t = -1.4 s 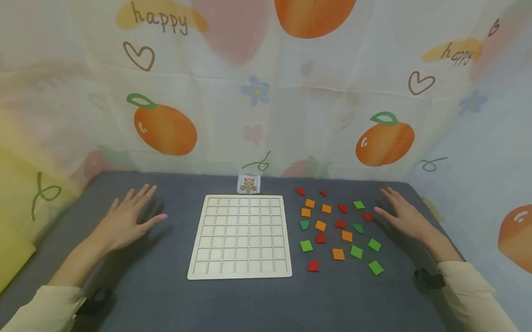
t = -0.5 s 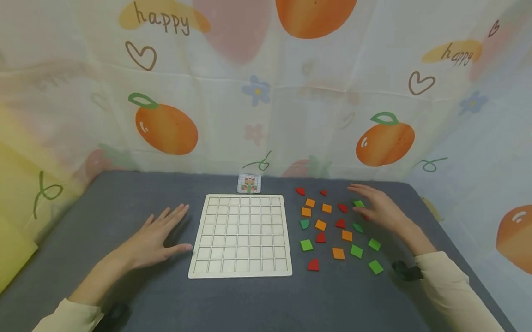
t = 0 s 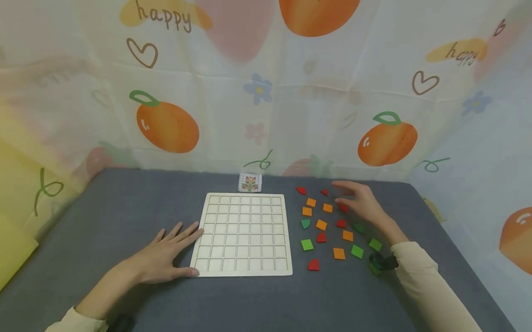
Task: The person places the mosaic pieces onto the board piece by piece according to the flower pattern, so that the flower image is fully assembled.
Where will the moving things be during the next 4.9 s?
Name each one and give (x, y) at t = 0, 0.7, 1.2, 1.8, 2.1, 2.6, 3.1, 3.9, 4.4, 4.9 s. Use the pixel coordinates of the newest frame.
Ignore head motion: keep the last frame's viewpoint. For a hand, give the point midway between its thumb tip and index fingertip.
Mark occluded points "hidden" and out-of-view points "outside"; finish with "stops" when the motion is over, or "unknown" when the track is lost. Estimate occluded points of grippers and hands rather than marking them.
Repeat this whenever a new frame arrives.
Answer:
red quarter-circle tile: (302, 191) (302, 191) (302, 191) (303, 191) (304, 189) (304, 187) (293, 190) (275, 202) (263, 208) (255, 209)
right hand: (328, 193) (303, 187) (293, 191) (294, 191) (296, 189) (294, 187) (284, 191) (266, 200) (255, 204) (248, 206)

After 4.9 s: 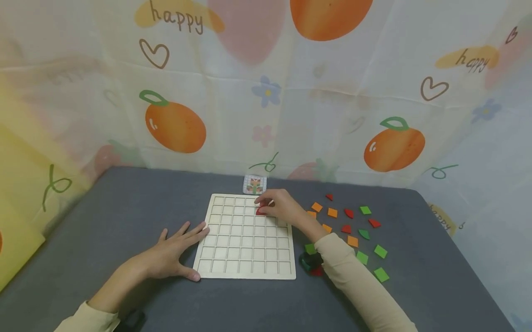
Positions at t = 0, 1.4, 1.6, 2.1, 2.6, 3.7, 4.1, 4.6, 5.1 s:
small red triangle tile: (329, 197) (329, 197) (329, 197) (330, 197) (330, 196) (326, 195) (309, 195) (294, 195) (275, 200)
right hand: (252, 207) (270, 197) (285, 192) (313, 190) (324, 194) (317, 193) (300, 195) (286, 195) (267, 200)

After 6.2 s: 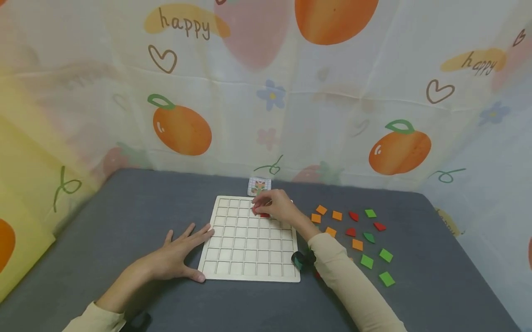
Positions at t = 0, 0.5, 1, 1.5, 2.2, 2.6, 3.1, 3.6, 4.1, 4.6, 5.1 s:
right hand: (249, 207) (247, 207) (248, 207) (260, 201) (300, 199) (325, 205) (349, 211) (369, 222) (369, 223) (371, 222) (369, 219)

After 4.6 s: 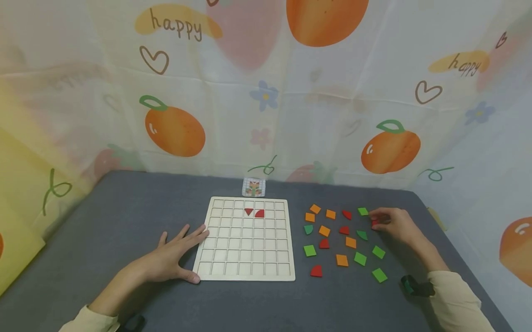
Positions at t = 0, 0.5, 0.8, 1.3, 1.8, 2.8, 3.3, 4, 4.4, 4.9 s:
red quarter-circle tile: (375, 222) (371, 224) (362, 220) (346, 210) (330, 206) (294, 204) (274, 207) (250, 207) (239, 211) (237, 213)
right hand: (364, 221) (362, 217) (352, 213) (338, 207) (320, 204) (286, 200) (266, 202) (241, 204) (230, 206) (227, 208)

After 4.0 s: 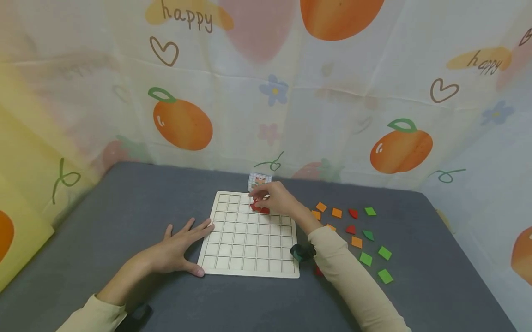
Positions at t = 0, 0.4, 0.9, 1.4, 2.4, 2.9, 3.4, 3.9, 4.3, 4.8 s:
red quarter-circle tile: (256, 204) (245, 207) stops
orange square tile: (337, 212) (337, 212) (337, 212) (337, 212) (337, 212) (337, 212) (337, 212) (338, 213) (337, 213) (323, 208)
right hand: (247, 200) (235, 201) (233, 203) (232, 204) (263, 202) (299, 200) (327, 208) (330, 211) (330, 208) (315, 205)

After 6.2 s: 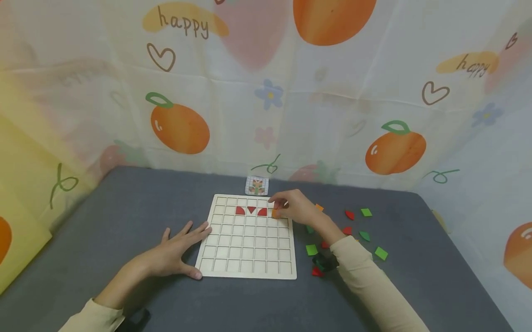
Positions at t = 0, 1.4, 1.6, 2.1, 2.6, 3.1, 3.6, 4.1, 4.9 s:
orange square tile: (276, 213) (250, 220) stops
right hand: (267, 208) (241, 214) (242, 215) (243, 215) (263, 209) (300, 201) (311, 207) (314, 206) (305, 204)

